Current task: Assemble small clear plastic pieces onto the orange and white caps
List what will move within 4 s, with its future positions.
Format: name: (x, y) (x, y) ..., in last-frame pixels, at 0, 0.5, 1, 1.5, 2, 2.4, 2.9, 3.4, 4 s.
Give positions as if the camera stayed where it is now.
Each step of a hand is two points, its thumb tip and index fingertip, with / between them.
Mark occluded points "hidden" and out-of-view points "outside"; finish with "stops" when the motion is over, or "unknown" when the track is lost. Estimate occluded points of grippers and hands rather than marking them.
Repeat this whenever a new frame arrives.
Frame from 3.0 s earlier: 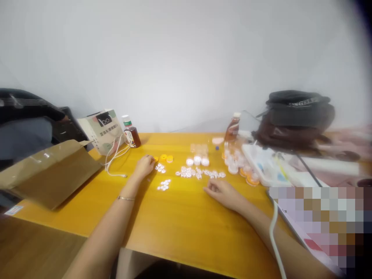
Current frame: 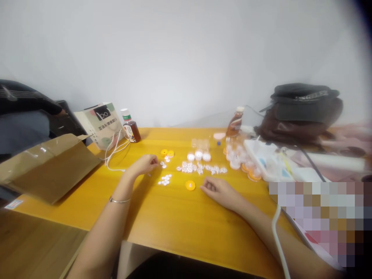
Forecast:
tiny clear plastic pin: hidden hidden hidden hidden hidden hidden (162, 169) (190, 182) (191, 183)
left hand: (156, 165)/(157, 165) (150, 173)/(153, 173) (148, 176)/(148, 174) (149, 174)/(151, 175) (150, 171)/(152, 172) (150, 173)/(151, 174) (161, 171)/(162, 170) (188, 183)/(190, 185) (191, 184)/(192, 186)
right hand: (203, 186)/(206, 190) (190, 192)/(193, 180) (193, 190)/(193, 184) (193, 188)/(194, 185) (194, 188)/(194, 185) (194, 188)/(194, 184) (194, 190)/(194, 184) (193, 191)/(190, 185) (193, 190)/(190, 186)

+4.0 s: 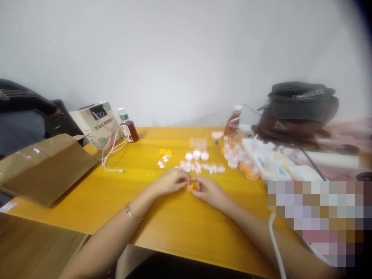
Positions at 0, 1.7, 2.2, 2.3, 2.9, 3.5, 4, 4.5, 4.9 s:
orange cap: (190, 186) (189, 183) (189, 184) (190, 184) (189, 184) (190, 185) (196, 177) stops
left hand: (189, 183)/(191, 186) (183, 187)/(189, 185) (184, 187)/(191, 188) (184, 188)/(191, 188) (185, 188)/(187, 189) (190, 183)/(190, 183) (192, 177)/(194, 176) (159, 177)/(161, 176) (160, 178)/(161, 178)
right hand: (191, 189)/(189, 185) (192, 186)/(189, 182) (192, 187)/(189, 182) (192, 187)/(189, 182) (190, 187)/(186, 187) (190, 187)/(188, 188) (193, 181)/(194, 172) stops

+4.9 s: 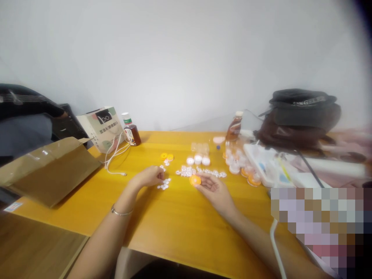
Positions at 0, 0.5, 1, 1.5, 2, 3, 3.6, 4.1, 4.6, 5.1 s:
orange cap: (195, 181) (195, 181) (195, 182) (194, 183) (193, 185) (196, 182) (195, 182) (192, 187) (198, 184) (199, 182)
small translucent plastic piece: hidden hidden (163, 177) (183, 178) (191, 182) (194, 182) (193, 179) (193, 184) (198, 182) (200, 180)
left hand: (162, 182)/(162, 182) (161, 178)/(164, 178) (157, 177)/(161, 179) (181, 178)/(185, 179) (189, 182)/(191, 182) (189, 187)/(194, 184) (188, 177)/(194, 175) (192, 182)/(191, 181) (171, 175)/(173, 177) (165, 180)/(165, 182)

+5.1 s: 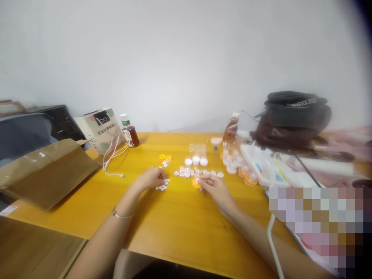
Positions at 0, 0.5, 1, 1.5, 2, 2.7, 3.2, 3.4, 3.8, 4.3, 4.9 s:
orange cap: (197, 183) (197, 184) (198, 184) (197, 184) (194, 182) (195, 185) (193, 192) stops
small translucent plastic piece: (163, 180) (195, 184) (196, 185) (196, 184) (194, 182) (194, 188) (192, 192) (192, 193) (190, 197) stops
left hand: (163, 181)/(163, 182) (191, 188)/(193, 187) (189, 191)/(188, 193) (189, 185)/(193, 182) (191, 179)/(193, 178) (192, 185)/(194, 181) (189, 191)/(193, 191) (188, 191)/(191, 192) (189, 191)/(191, 192) (190, 188)/(193, 192) (192, 190)/(194, 192)
right hand: (198, 180)/(199, 179) (198, 180)/(199, 179) (197, 182)/(198, 180) (198, 181)/(198, 179) (196, 185)/(194, 176) (194, 186)/(191, 179) (191, 193)/(196, 185) (190, 193)/(195, 186) stops

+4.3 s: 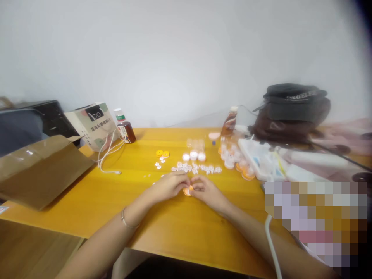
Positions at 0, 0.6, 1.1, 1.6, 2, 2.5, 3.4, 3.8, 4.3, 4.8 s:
orange cap: (188, 190) (189, 190) (190, 186) (190, 181) (193, 179) (193, 176) stops
small translucent plastic piece: (187, 191) (188, 191) (190, 187) (190, 183) (193, 180) hidden hidden hidden hidden hidden
left hand: (187, 184)/(190, 187) (189, 186)/(191, 188) (188, 179)/(189, 179) (189, 179)/(188, 178) (191, 180)/(191, 178) (193, 179)/(191, 180) stops
right hand: (187, 190)/(192, 183) (187, 190)/(192, 183) (189, 186)/(194, 180) (193, 179)/(192, 175) (195, 177)/(195, 177) stops

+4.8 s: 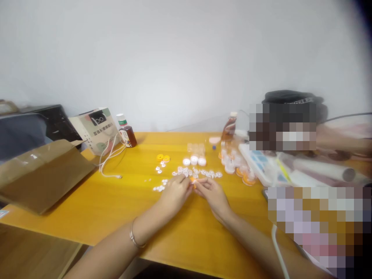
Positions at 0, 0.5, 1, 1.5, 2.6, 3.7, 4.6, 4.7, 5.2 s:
white cap: (187, 162) (187, 162) (187, 162) (187, 162) (187, 162) (183, 171) (192, 182) stops
left hand: (191, 185)/(190, 186) (192, 185)/(191, 184) (192, 184)/(189, 184) (191, 182)/(189, 182) (190, 180)/(191, 180) (182, 172)/(186, 165) (193, 184)/(195, 177) (193, 185)/(195, 177) (193, 187)/(195, 183)
right hand: (195, 181)/(197, 182) (195, 181)/(197, 182) (196, 179)/(193, 177) (195, 182)/(192, 179) (192, 188)/(193, 179) (194, 185)/(195, 176) (194, 187)/(193, 178) stops

